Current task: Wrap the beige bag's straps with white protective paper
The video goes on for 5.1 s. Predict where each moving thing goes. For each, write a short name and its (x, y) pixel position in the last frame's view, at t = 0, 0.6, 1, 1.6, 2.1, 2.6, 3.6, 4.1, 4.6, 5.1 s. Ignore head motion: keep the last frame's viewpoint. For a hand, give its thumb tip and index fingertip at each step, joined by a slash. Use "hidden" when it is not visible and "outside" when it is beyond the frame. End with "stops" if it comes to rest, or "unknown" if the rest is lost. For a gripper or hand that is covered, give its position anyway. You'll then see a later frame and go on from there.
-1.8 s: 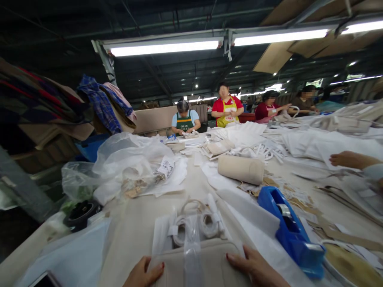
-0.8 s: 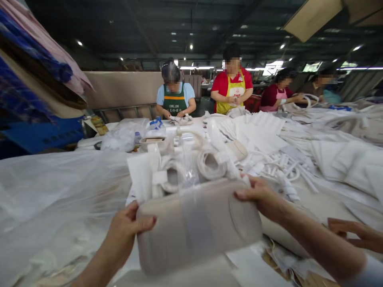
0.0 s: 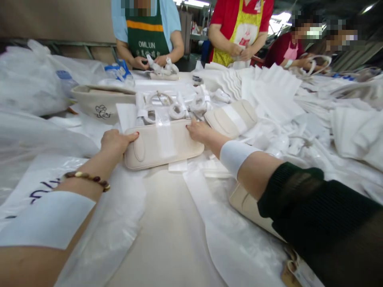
beige handbag with white-wrapped straps: (257, 209) (289, 213) (276, 211) (308, 247) outside hidden hidden hidden hidden hidden
left hand: (140, 132)/(132, 134) (273, 196)/(257, 174) (275, 198)/(258, 163) outside/(273, 195) unknown
right hand: (186, 131)/(185, 128) outside/(357, 215) (354, 254)/(330, 196) outside unknown

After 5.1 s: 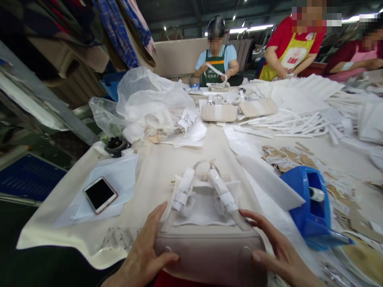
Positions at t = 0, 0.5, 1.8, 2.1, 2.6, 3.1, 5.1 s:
beige handbag with white-wrapped straps: (209, 247) (209, 243) (210, 234) (210, 233) (198, 232) (199, 223) (213, 209)
left hand: (177, 248)/(169, 210) (179, 228)/(173, 212) (218, 216)/(217, 221) (217, 213)/(217, 217) (221, 216)/(220, 204) (218, 214)/(221, 206) (209, 172)/(208, 174)
right hand: (253, 239)/(244, 213) (238, 234)/(244, 221) (221, 201)/(223, 201) (223, 197)/(222, 195) (178, 196)/(178, 199) (195, 195)/(184, 190) unknown

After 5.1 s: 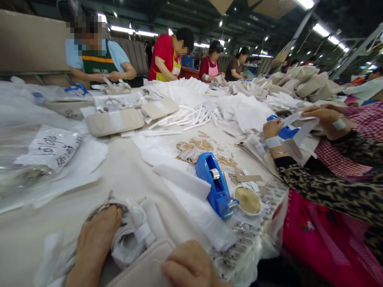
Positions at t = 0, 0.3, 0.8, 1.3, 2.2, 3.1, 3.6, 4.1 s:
beige handbag with white-wrapped straps: (135, 267) (140, 267) (131, 270) (124, 261) (124, 259) (124, 267) (124, 271) (123, 274)
folded white foam sheet: (183, 180) (183, 180) (183, 180) (181, 171) (178, 156) stops
long thin white paper strip: hidden hidden hidden hidden (159, 171) (148, 189) (143, 197) (136, 208)

